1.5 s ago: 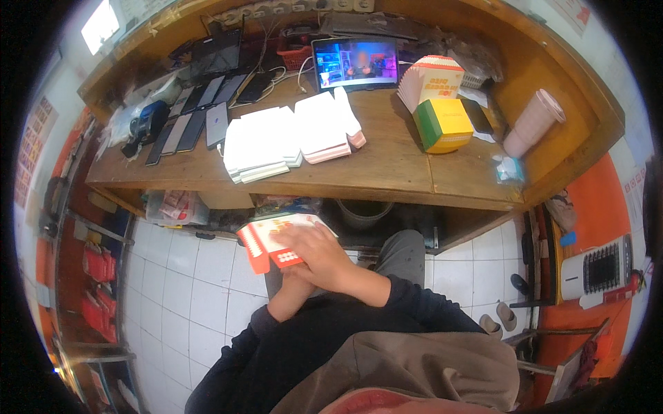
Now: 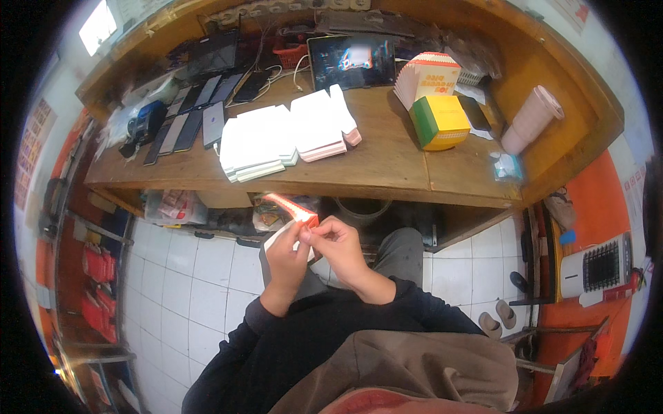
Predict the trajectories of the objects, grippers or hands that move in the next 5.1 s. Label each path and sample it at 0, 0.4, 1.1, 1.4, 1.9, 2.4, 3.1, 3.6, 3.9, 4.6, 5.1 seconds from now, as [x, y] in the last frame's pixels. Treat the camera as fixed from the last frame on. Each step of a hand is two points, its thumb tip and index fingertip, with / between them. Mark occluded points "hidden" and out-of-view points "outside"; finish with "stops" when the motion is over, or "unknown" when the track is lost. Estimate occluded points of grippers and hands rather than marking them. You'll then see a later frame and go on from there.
yellow, green and orange paper burger box: [297, 226] [301, 238] [324, 243] [322, 248] [326, 242] [314, 245] [310, 270] [316, 248] [307, 238] [302, 222] [316, 220]
left hand: [305, 232]/[302, 221] [254, 231]/[274, 229] [297, 249]/[296, 257] [298, 252]/[294, 262] [299, 257]/[303, 255] [301, 280]/[307, 266] [290, 268]/[275, 266] [274, 193]/[284, 199] [281, 192]/[287, 197] [284, 205]/[269, 186] [296, 208]/[300, 194]
right hand: [305, 237]/[309, 238] [318, 224]/[319, 203] [319, 254]/[319, 248] [316, 253]/[320, 246] [319, 265]/[316, 262] [316, 277]/[311, 274] [300, 247]/[286, 219] [299, 188]/[298, 190] [312, 206]/[312, 203] [319, 218]/[305, 191] [342, 239]/[331, 199]

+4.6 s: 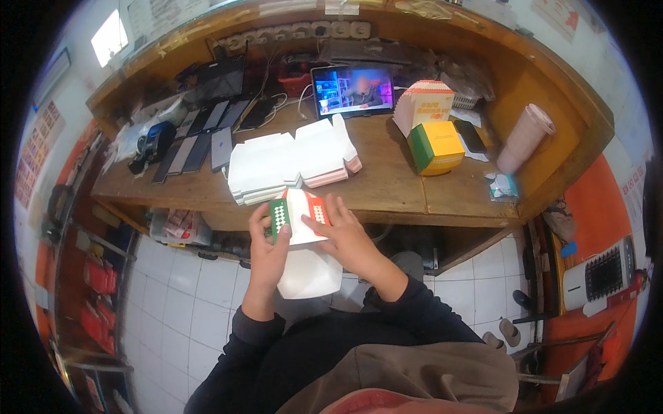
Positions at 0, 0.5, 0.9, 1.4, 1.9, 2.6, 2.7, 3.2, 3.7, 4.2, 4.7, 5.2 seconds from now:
yellow, green and orange paper burger box: [306, 243] [318, 242] [439, 153] [431, 127] stops
yellow, green and orange paper burger box: [294, 154] [294, 154] [294, 154] [294, 154] [294, 154] [295, 155] [296, 154] [296, 154] [295, 156] [268, 221] [309, 277] [325, 283]
left hand: [288, 228]/[274, 209] [300, 230]/[303, 217] [296, 227]/[280, 192] [277, 250]/[272, 230] [276, 258]/[272, 237] [263, 270]/[257, 249] [266, 268]/[261, 247] [262, 225]/[256, 202] [272, 210]/[261, 187] [223, 233]/[202, 212] [293, 267]/[288, 261] [314, 298]/[321, 284]
right hand: [321, 241]/[308, 215] [343, 259]/[332, 223] [428, 211]/[441, 182] [427, 147]/[440, 128] [352, 139]/[365, 111] [263, 183]/[268, 177] [265, 180]/[269, 176] [258, 177]/[273, 178] [265, 182]/[257, 178] [269, 216]/[250, 193] [317, 271]/[316, 267] [324, 289]/[324, 288]

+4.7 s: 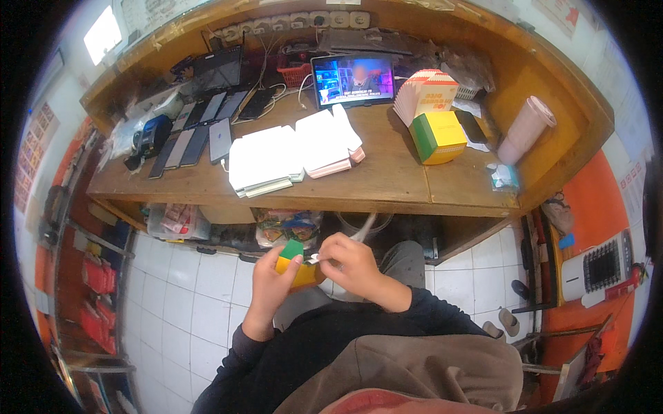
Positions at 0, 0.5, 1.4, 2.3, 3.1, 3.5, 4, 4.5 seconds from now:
yellow, green and orange paper burger box: [314, 269] [329, 274] [301, 260] [313, 250] [324, 249] [319, 266] [316, 275] [314, 274]
left hand: [298, 259]/[292, 253] [319, 290]/[326, 276] [296, 261]/[295, 251] [316, 250]/[312, 243] [328, 257]/[328, 243] [330, 277]/[324, 265] [308, 285]/[304, 279] [304, 274]/[302, 271]
right hand: [323, 262]/[322, 258] [329, 281]/[330, 280] [305, 283]/[305, 251] [321, 258]/[323, 260] [329, 256]/[328, 256] [336, 277]/[335, 262] [344, 276]/[343, 271] [329, 278]/[327, 274]

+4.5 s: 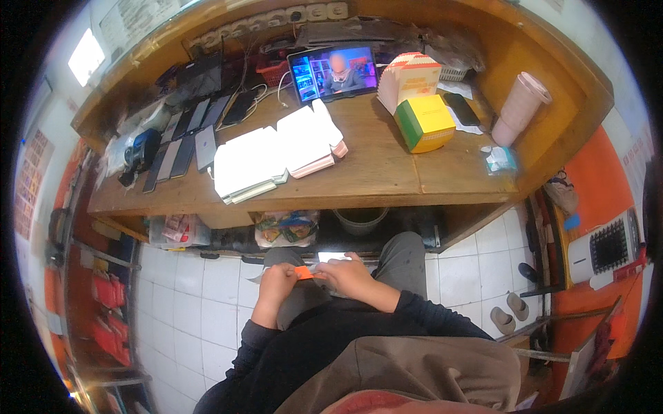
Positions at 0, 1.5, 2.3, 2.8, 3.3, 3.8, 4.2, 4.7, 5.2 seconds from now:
yellow, green and orange paper burger box: [310, 273] [327, 262] [309, 264] [297, 248] [292, 256] [333, 274] [329, 274] [320, 267] [309, 254]
left hand: [299, 274]/[297, 271] [323, 292]/[322, 292] [309, 251]/[313, 255] [316, 257]/[314, 257] [318, 260]/[318, 252] [299, 253]/[311, 255] [296, 254]/[303, 251] [300, 256]/[308, 251] [298, 250]/[304, 241]
right hand: [323, 277]/[321, 273] [348, 258]/[351, 255] [330, 250]/[334, 247] [318, 258]/[323, 260] [315, 261]/[315, 253] [325, 247]/[321, 241] [324, 245]/[321, 242] [325, 244]/[324, 242] [318, 249]/[323, 249]

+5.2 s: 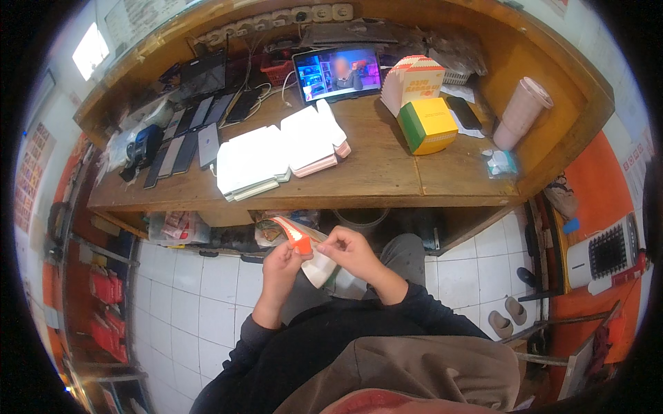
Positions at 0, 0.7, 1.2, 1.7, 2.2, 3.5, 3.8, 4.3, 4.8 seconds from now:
yellow, green and orange paper burger box: [310, 254] [296, 242] [327, 262] [335, 247] [326, 252] [305, 249] [296, 228] [310, 237] [325, 228]
left hand: [299, 249]/[305, 241] [286, 247]/[297, 247] [303, 261]/[303, 260] [314, 268]/[318, 265] [314, 286]/[323, 280] [265, 197]/[276, 197] [266, 194]/[275, 196] [297, 223]/[294, 205] [301, 218]/[304, 200]
right hand: [319, 249]/[323, 248] [312, 255]/[309, 240] [331, 256]/[326, 250] [328, 274]/[325, 269] [324, 285]/[320, 281] [303, 213]/[310, 219] [311, 209]/[309, 194] [320, 241]/[305, 216] [343, 268]/[331, 228]

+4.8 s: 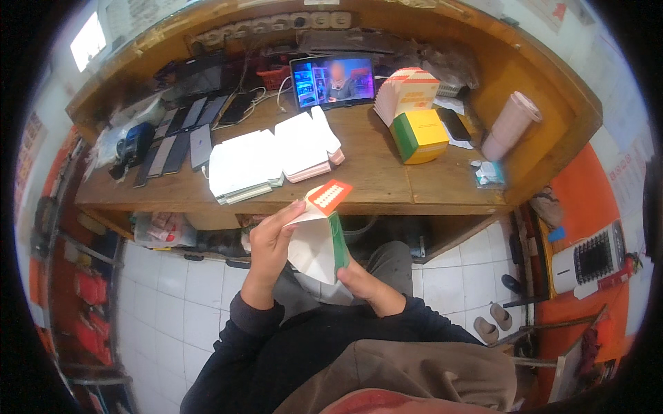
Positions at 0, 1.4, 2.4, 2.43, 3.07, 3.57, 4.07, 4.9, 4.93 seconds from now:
yellow, green and orange paper burger box: [319, 233] [418, 111] stops
yellow, green and orange paper burger box: [275, 150] [275, 150] [263, 125] [261, 131] [307, 270] [316, 278] [319, 272] [321, 283] [321, 284]
left hand: [297, 222]/[300, 204] [278, 255]/[271, 230] [249, 261]/[233, 239] [242, 260]/[222, 238] [292, 261]/[285, 263] [305, 267]/[302, 262] [310, 283]/[314, 272] [310, 287]/[316, 280] [311, 288]/[316, 281]
right hand: [338, 273]/[323, 233] [355, 137]/[378, 108] [253, 140]/[236, 127] [256, 147]/[238, 133] [314, 260]/[311, 251] [325, 275]/[320, 268] [321, 278]/[319, 274] stops

